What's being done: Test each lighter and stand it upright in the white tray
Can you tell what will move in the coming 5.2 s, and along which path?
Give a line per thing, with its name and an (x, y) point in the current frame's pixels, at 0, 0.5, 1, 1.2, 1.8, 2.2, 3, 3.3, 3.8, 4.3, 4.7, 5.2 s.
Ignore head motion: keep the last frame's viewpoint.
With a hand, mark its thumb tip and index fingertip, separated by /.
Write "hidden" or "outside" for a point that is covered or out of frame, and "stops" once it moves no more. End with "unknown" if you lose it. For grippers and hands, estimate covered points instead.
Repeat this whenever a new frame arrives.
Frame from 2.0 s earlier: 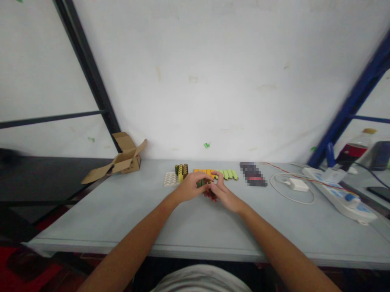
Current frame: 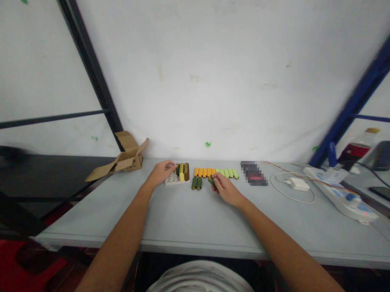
dark green lighter: (212, 182) (219, 173) (222, 183) (222, 183) (219, 183) (210, 187) (175, 169) (176, 169) stops
dark green lighter: (199, 184) (199, 184) (199, 184) (199, 184) (199, 184) (199, 184) (199, 185) (204, 190) (216, 176) (220, 182) stops
left hand: (177, 165)/(176, 167) (174, 165)/(173, 169) (176, 166)/(175, 166) (175, 166)/(175, 166) (175, 160)/(175, 164) (209, 186)/(208, 183) (178, 170)/(176, 170) (178, 171)/(175, 172) (179, 173)/(175, 175) (172, 163)/(172, 170) stops
right hand: (214, 178)/(212, 183) (215, 174)/(215, 178) (218, 173)/(222, 187) (219, 177)/(221, 188) (216, 175)/(217, 188) (206, 193)/(200, 188) (208, 193)/(196, 187) (206, 192)/(202, 191) (217, 172)/(214, 180) (216, 172)/(220, 186) (219, 176)/(219, 176) (216, 175)/(222, 174)

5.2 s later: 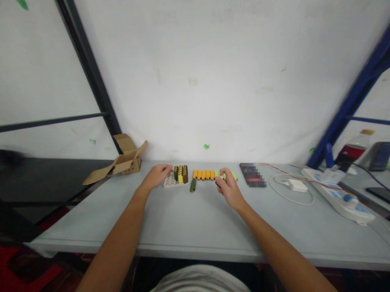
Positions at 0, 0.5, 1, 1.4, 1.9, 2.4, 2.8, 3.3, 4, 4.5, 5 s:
dark green lighter: (219, 183) (220, 186) (219, 186) (220, 185) (221, 186) (221, 183) (207, 187) (166, 171) (176, 175) stops
dark green lighter: (193, 186) (193, 186) (193, 186) (193, 186) (193, 186) (193, 186) (193, 186) (193, 186) (197, 195) (209, 182) (216, 186)
left hand: (173, 165)/(172, 173) (173, 165)/(173, 172) (174, 166)/(173, 174) (174, 165)/(174, 173) (174, 165)/(173, 173) (173, 163)/(173, 170) (210, 192)/(207, 187) (170, 169)/(166, 170) (180, 177)/(174, 177) (180, 179)/(175, 180) (172, 170)/(170, 176)
right hand: (215, 177)/(220, 177) (219, 178)/(221, 178) (219, 179)/(221, 179) (220, 179)/(222, 179) (220, 179)/(223, 178) (221, 174)/(223, 178) (205, 196)/(210, 182) (205, 199)/(193, 189) (199, 198)/(197, 194) (209, 178)/(211, 189) (213, 176)/(216, 191)

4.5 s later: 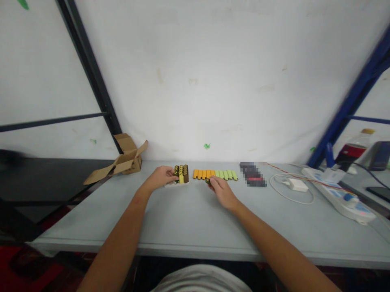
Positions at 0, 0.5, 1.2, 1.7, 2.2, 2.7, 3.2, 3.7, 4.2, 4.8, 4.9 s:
white tray: (175, 183) (175, 183) (175, 183) (175, 183) (175, 183) (175, 183) (175, 183) (175, 183) (175, 183) (179, 190) (180, 191)
dark green lighter: (209, 182) (216, 186) (214, 186) (203, 188) (173, 172) (175, 178) (176, 178) (181, 189) stops
light green lighter: (235, 175) (235, 175) (235, 175) (235, 175) (232, 175) (230, 175) (234, 183) (227, 172) (224, 177) (223, 181) (221, 182)
left hand: (180, 179)/(175, 180) (172, 170)/(171, 176) (173, 164)/(172, 172) (203, 190)/(200, 191) (176, 173)/(168, 179) (177, 178)/(170, 182) (178, 180)/(171, 184) (168, 167)/(166, 176) (173, 175)/(170, 175) (176, 184)/(174, 184) (177, 185)/(175, 185)
right hand: (209, 178)/(211, 189) (213, 176)/(216, 190) (215, 173)/(209, 185) (199, 200)/(204, 184) (220, 173)/(228, 161) (235, 181)/(228, 179) (239, 183)/(232, 182) (226, 176)/(223, 173) (222, 173)/(225, 182) (220, 178)/(223, 187) (220, 177)/(223, 188)

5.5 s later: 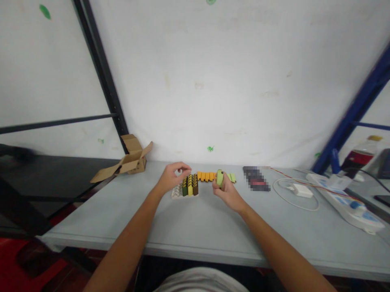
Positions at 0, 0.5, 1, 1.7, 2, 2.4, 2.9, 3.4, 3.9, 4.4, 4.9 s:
light green lighter: (220, 178) (184, 164) (179, 178) (179, 179) (180, 180) (180, 181) (180, 181) (180, 181) hidden hidden hidden
light green lighter: (233, 178) (233, 178) (230, 180) (230, 185) (228, 179) (226, 187) (225, 186) (220, 186) (215, 186) (184, 175) (180, 183)
left hand: (190, 171)/(191, 172) (186, 167)/(185, 167) (180, 181)/(178, 180) (179, 183)/(178, 181) (182, 184)/(180, 183) (178, 176)/(182, 178) (176, 169)/(179, 174) (177, 169)/(179, 174) (207, 184)/(207, 181) (186, 173)/(183, 175) (183, 182)/(177, 181)
right hand: (211, 190)/(215, 180) (212, 189)/(212, 171) (236, 186)/(228, 181) (236, 185)/(233, 185) (229, 182)/(227, 183) (221, 176)/(226, 189) (223, 175)/(225, 192) unknown

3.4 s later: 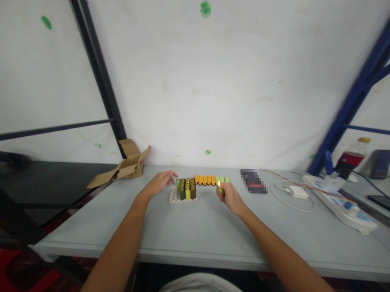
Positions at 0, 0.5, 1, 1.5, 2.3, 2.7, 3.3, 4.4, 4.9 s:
light green lighter: (217, 189) (212, 190) (181, 179) (178, 187) stops
light green lighter: (227, 180) (227, 180) (226, 182) (225, 183) (228, 187) (227, 184) (226, 179) (222, 188) (222, 189)
left hand: (174, 173)/(177, 178) (205, 188)/(205, 185) (184, 177)/(181, 179) (181, 186)/(175, 186) (179, 188)/(175, 185) (178, 192)/(179, 180) (178, 193)/(179, 183) (172, 180)/(171, 182) (172, 179)/(171, 180)

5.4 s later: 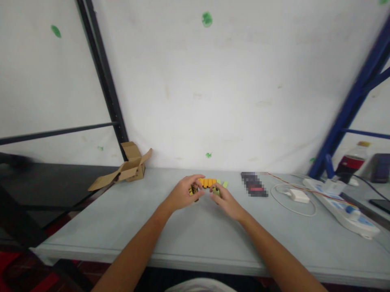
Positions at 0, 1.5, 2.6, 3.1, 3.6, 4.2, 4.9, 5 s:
light green lighter: (210, 190) (180, 190) (180, 194) (180, 194) (180, 194) hidden hidden hidden
light green lighter: (225, 185) (225, 184) (230, 187) (225, 192) (219, 190) (179, 187) (180, 192) (180, 192)
left hand: (203, 190)/(205, 178) (181, 191)/(176, 191) (176, 176)/(174, 185) (175, 175)/(174, 184) (187, 179)/(186, 181) (183, 185)/(182, 184) (182, 194)/(180, 190) (182, 194)/(179, 190)
right hand: (209, 198)/(208, 194) (228, 183)/(224, 187) (226, 178)/(228, 184) (225, 184)/(225, 184) (215, 194)/(219, 185) (219, 190)/(215, 181) (226, 194)/(214, 186) (227, 193)/(215, 187)

